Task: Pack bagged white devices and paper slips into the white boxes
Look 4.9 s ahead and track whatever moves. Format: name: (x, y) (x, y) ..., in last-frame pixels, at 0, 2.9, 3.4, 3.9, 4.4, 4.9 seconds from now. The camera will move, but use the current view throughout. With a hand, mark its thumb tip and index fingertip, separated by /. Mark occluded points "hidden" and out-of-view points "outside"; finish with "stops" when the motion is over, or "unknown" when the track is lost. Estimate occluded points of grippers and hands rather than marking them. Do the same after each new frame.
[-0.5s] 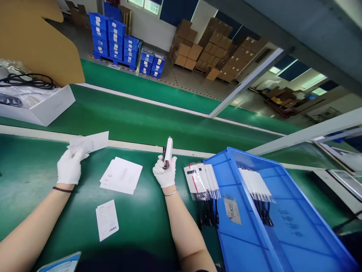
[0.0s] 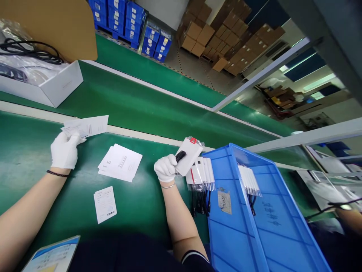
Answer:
white printed paper slip: (88, 126) hidden (115, 114) stops
bagged white device with black cable: (188, 155) (117, 101) hidden hidden hidden hidden
white printed paper slip: (123, 162) (123, 162) (123, 162) (123, 162) (136, 157) (77, 146)
left hand: (77, 136)/(79, 130) (126, 122)/(114, 117) (131, 135)/(127, 121) (107, 144)/(107, 138) (93, 152)/(96, 144) (69, 147)/(71, 143)
right hand: (174, 162)/(171, 165) (108, 89)/(111, 96) (114, 99)/(121, 105) (129, 112)/(132, 111) (146, 157)/(147, 154) (108, 193)/(113, 172)

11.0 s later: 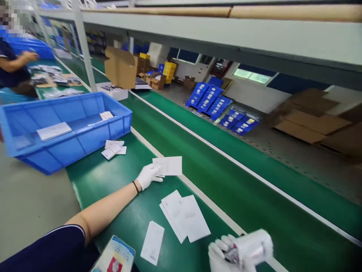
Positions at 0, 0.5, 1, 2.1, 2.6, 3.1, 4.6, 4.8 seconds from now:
white printed paper slip: (168, 166) (173, 176) (172, 176) (171, 174) (173, 175) hidden (172, 174) (169, 168)
bagged white device with black cable: hidden hidden (237, 246) (247, 252) (244, 252) (242, 248) (236, 240) (235, 239)
left hand: (163, 166)/(163, 165) (164, 174)/(164, 177) (164, 176)/(167, 177) (164, 174)/(162, 175) (164, 174)/(165, 170) unknown

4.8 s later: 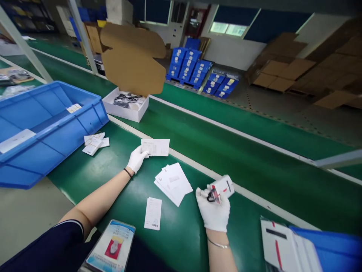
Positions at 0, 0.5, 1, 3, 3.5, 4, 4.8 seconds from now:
white printed paper slip: (156, 147) (136, 128) hidden hidden (201, 130) stops
bagged white device with black cable: (221, 189) (222, 188) (220, 187) (177, 122) (180, 123) hidden hidden
left hand: (148, 152)/(148, 146) (129, 129)/(125, 124) (154, 105)/(150, 108) (187, 136)/(177, 123) (188, 134)/(192, 131) (198, 144)/(211, 147) (158, 161)/(160, 155)
right hand: (220, 191)/(212, 188) (219, 190)/(213, 187) (220, 188)/(213, 186) (179, 117)/(184, 111) (173, 124)/(176, 124) (174, 132)/(179, 132) (189, 183)/(192, 184)

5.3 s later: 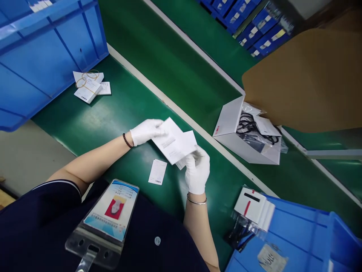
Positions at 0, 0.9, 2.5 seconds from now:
white printed paper slip: (174, 141) (172, 121) (190, 133)
bagged white device with black cable: (249, 205) (249, 205) (278, 213)
small white paper card: (158, 172) (158, 172) (174, 131)
left hand: (171, 133)/(169, 130) (163, 117)/(163, 115) (178, 132)/(182, 120)
right hand: (187, 154)/(191, 148) (156, 171)/(162, 165) (284, 218)/(274, 209)

